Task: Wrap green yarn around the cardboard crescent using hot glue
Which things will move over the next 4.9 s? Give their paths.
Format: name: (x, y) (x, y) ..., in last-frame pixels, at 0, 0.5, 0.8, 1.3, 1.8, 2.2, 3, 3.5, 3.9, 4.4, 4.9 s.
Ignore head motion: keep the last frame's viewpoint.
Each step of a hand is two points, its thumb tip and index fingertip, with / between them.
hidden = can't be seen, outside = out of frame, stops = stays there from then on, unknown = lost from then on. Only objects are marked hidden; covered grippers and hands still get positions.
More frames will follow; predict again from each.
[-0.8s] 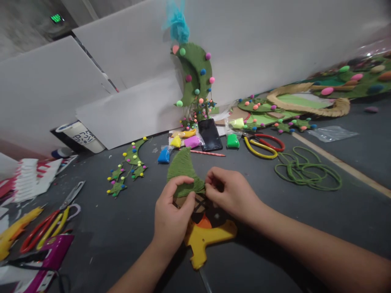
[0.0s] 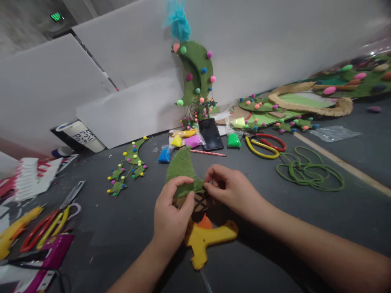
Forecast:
yarn-wrapped cardboard crescent: (189, 189) (189, 188) (187, 185) (170, 172) (163, 169) (163, 172) (164, 174) stops
yellow hot glue gun: (205, 238) (205, 238) (205, 238) (205, 238) (193, 239) (211, 197) stops
left hand: (189, 193)/(191, 184) (190, 193)/(192, 185) (188, 190)/(189, 182) (166, 174)/(159, 167) (160, 173)/(157, 167) (160, 176)/(159, 169) (163, 181)/(163, 174) stops
right hand: (208, 185)/(208, 187) (205, 186)/(203, 189) (206, 187)/(202, 181) (216, 187)/(217, 189) (212, 242)/(204, 240) (203, 202)/(209, 207) (202, 206)/(212, 208) (202, 205)/(213, 209) (203, 203)/(214, 208) (203, 203)/(218, 209) (204, 202)/(220, 209)

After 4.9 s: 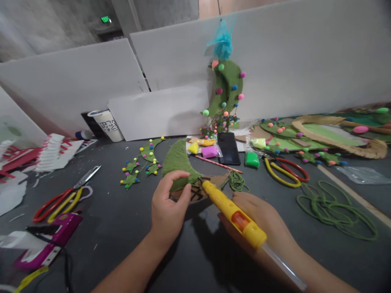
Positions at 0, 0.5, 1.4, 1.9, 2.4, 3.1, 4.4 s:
yellow hot glue gun: (234, 215) (234, 215) (233, 214) (232, 214) (236, 207) (235, 216) (239, 224)
left hand: (186, 184)/(187, 178) (185, 184)/(187, 177) (185, 185)/(187, 178) (185, 184)/(187, 178) (187, 189)/(195, 182) (184, 183)/(183, 174) (178, 175)/(173, 167)
right hand: (224, 216)/(241, 227) (224, 215)/(241, 228) (226, 214)/(239, 226) (227, 216)/(239, 227) (227, 215)/(239, 226) (225, 216)/(231, 222) (227, 221)/(229, 225)

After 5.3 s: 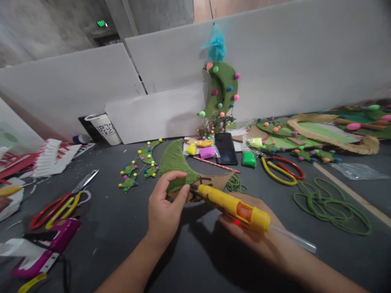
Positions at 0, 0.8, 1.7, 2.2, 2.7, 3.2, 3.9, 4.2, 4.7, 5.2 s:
yarn-wrapped cardboard crescent: (185, 178) (185, 178) (185, 177) (184, 178) (183, 176) (187, 179) (201, 192) (202, 197) (205, 201) (205, 202)
yellow hot glue gun: (234, 208) (232, 209) (232, 209) (236, 203) (246, 194) (206, 244) (222, 244) stops
small bundle of green yarn: (233, 183) (233, 183) (233, 183) (233, 183) (233, 183) (233, 183) (244, 182) (246, 191) (256, 188) (251, 186)
left hand: (184, 185)/(184, 177) (184, 184)/(183, 177) (184, 184)/(184, 177) (183, 183)/(183, 176) (179, 180)/(178, 173) (183, 182)/(180, 174) (196, 195)/(198, 188) (197, 197)/(196, 187) (200, 200)/(201, 190) (200, 200)/(201, 190)
right hand: (222, 215)/(219, 220) (222, 217)/(229, 227) (220, 217)/(228, 227) (225, 209)/(228, 222) (228, 198)/(231, 205) (219, 253)/(209, 229) (222, 205)/(225, 206) (231, 192)/(232, 194) (227, 208)/(224, 213) (224, 206)/(226, 208)

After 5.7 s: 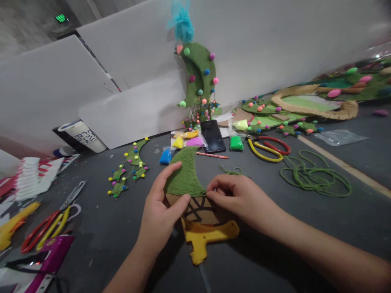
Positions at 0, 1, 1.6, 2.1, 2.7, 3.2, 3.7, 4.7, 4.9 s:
yarn-wrapped cardboard crescent: (191, 195) (192, 198) (193, 197) (198, 185) (193, 193) stops
left hand: (190, 193)/(178, 166) (197, 197)/(185, 176) (184, 187)/(185, 174) (166, 175)/(168, 182) (198, 192)/(189, 175) (197, 190)/(187, 176) (198, 189)/(184, 176) (183, 182)/(185, 172) (200, 196)/(186, 173)
right hand: (210, 195)/(210, 202) (208, 197)/(207, 203) (208, 197)/(211, 201) (212, 184)/(214, 188) (210, 193)/(211, 198) (208, 195)/(208, 201) (207, 196)/(208, 202) (207, 192)/(209, 197) (208, 193)/(210, 196)

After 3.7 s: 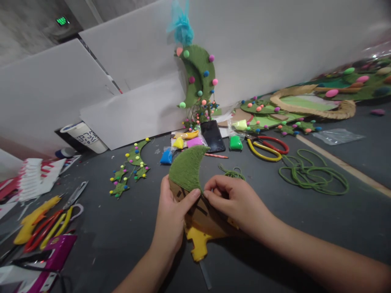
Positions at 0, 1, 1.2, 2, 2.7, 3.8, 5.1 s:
yarn-wrapped cardboard crescent: (192, 194) (194, 192) (192, 191) (191, 193) (193, 189) (182, 187) (198, 193)
small bundle of green yarn: (233, 173) (234, 170) (234, 170) (231, 170) (235, 167) (243, 178) (240, 176)
left hand: (198, 187)/(185, 176) (183, 181)/(185, 172) (200, 194)/(186, 172) (199, 191)/(183, 174) (187, 185)/(182, 173) (192, 192)/(187, 173) (204, 202)/(202, 179)
right hand: (207, 194)/(208, 200) (207, 191)/(209, 195) (207, 191)/(209, 194) (204, 192)/(206, 197) (204, 187)/(207, 192) (201, 196)/(201, 201) (205, 194)/(207, 197)

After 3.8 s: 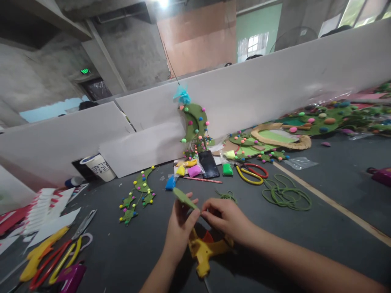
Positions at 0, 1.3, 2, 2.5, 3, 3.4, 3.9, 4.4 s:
yarn-wrapped cardboard crescent: (189, 207) (201, 211) (201, 209) (191, 197) (184, 197) (182, 197) (178, 196) (187, 199)
yellow hot glue gun: (206, 251) (206, 251) (206, 251) (206, 251) (206, 251) (199, 249) (207, 223) (211, 206)
small bundle of green yarn: (227, 196) (228, 195) (231, 196) (219, 195) (207, 195) stops
left hand: (197, 209)/(192, 196) (206, 218)/(203, 201) (204, 214)/(200, 194) (185, 204)/(186, 189) (178, 204)/(178, 190) (177, 202)/(175, 189) (173, 201)/(171, 187) (184, 205)/(181, 190)
right hand: (204, 213)/(203, 218) (207, 212)/(208, 215) (208, 208)/(209, 212) (207, 202)/(206, 203) (215, 200)/(207, 189) (214, 251)/(208, 250) (205, 226)/(210, 229) (206, 214)/(210, 219)

